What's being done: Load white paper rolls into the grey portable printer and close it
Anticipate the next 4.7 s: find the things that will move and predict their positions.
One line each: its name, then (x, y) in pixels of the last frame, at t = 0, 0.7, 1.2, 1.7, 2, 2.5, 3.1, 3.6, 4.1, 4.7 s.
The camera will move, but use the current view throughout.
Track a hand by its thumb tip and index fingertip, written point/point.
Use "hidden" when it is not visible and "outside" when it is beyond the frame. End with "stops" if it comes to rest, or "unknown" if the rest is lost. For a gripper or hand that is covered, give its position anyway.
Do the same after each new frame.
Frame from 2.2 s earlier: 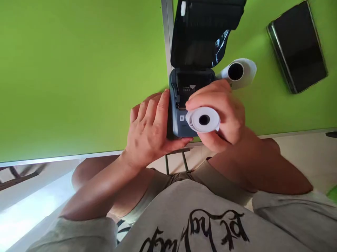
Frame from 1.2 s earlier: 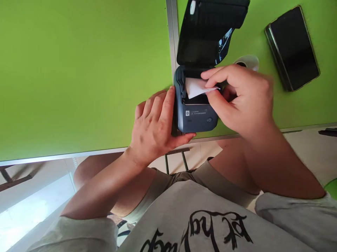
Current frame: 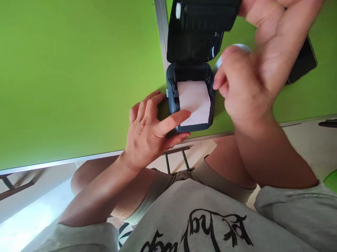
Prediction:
white paper roll with narrow core: (193, 98) (195, 112) (195, 112) (195, 112) (195, 112) (195, 112) (195, 112) (195, 112) (195, 112) (189, 93)
left hand: (190, 137)/(187, 111) (190, 138)/(183, 104) (190, 134)/(186, 99) (188, 132)/(185, 100) (185, 130)/(184, 100) (191, 135)/(176, 88) (189, 134)/(165, 88) (188, 135)/(170, 88) (190, 137)/(172, 86) (190, 138)/(171, 86)
right hand: (229, 50)/(238, 2) (204, 93)/(221, 106) (206, 88)/(204, 97) (200, 87)/(216, 105) (199, 92)/(211, 104) (198, 89)/(212, 104) (198, 92)/(209, 102) (201, 105)/(206, 89) (195, 67)/(197, 59) (192, 83)/(187, 81)

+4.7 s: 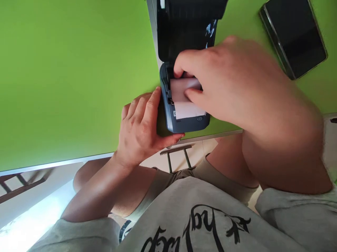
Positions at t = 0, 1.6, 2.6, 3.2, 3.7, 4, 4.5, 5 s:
white paper roll with narrow core: (185, 93) (305, 2) (251, 20) (256, 8) stops
white paper roll with wide black core: (227, 58) (227, 58) (227, 58) (227, 56) (224, 58) (226, 55) (209, 63) (189, 71)
right hand: (188, 83)/(183, 80) outside (250, 38)/outside (217, 73)/(228, 36) (212, 80)/(209, 52) (211, 76)/(223, 36) unknown

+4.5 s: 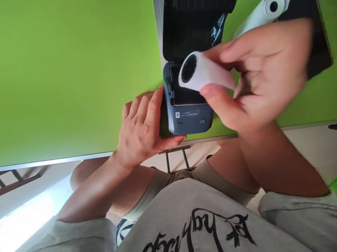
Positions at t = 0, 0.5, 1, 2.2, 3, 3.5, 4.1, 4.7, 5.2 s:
white paper roll with wide black core: (215, 64) (194, 72) (188, 88) (194, 102) (193, 117) stops
left hand: (189, 140)/(170, 84) (189, 142)/(164, 88) (189, 140)/(165, 87) (184, 140)/(189, 116) (188, 139)/(175, 92) (189, 137)/(165, 79) (187, 141)/(169, 81) (189, 137)/(168, 83) (188, 136)/(165, 87)

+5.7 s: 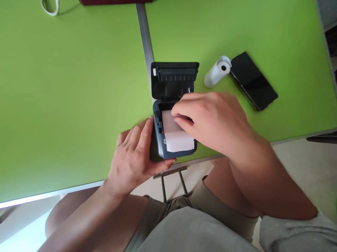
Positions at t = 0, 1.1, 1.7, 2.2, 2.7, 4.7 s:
white paper roll with narrow core: (217, 72) (217, 72) (217, 72) (217, 72) (218, 70) (188, 110)
white paper roll with wide black core: (174, 125) (226, 90) (204, 91) (206, 89) stops
right hand: (182, 112)/(181, 118) (205, 93)/(216, 106) (197, 99)/(196, 83) (242, 74)/(242, 59) (210, 79)/(208, 66) (187, 118)/(196, 92)

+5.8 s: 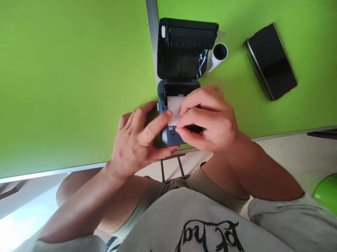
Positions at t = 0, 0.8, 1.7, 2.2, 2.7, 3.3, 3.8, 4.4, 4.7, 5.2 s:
white paper roll with narrow core: (176, 109) (183, 92) (183, 111) (182, 112) (186, 124) stops
left hand: (179, 145)/(170, 107) (180, 146)/(171, 112) (179, 148)/(176, 118) (177, 148)/(177, 120) (180, 148)/(176, 111) (181, 147)/(175, 109) (180, 148)/(173, 110) (183, 151)/(171, 108) (184, 150)/(170, 108) (185, 153)/(171, 108)
right hand: (179, 120)/(185, 127) (195, 104)/(186, 86) (201, 117)/(195, 93) (207, 86)/(226, 34) (198, 93)/(220, 107) (187, 106)/(221, 108) (184, 108)/(223, 109) (190, 108)/(222, 109) (188, 104)/(220, 113) (185, 106)/(223, 113)

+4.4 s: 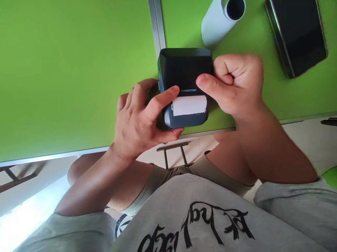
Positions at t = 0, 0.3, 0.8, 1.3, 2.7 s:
left hand: (186, 135)/(173, 88) (187, 134)/(172, 89) (188, 136)/(174, 89) (189, 137)/(175, 88) (185, 135)/(161, 72)

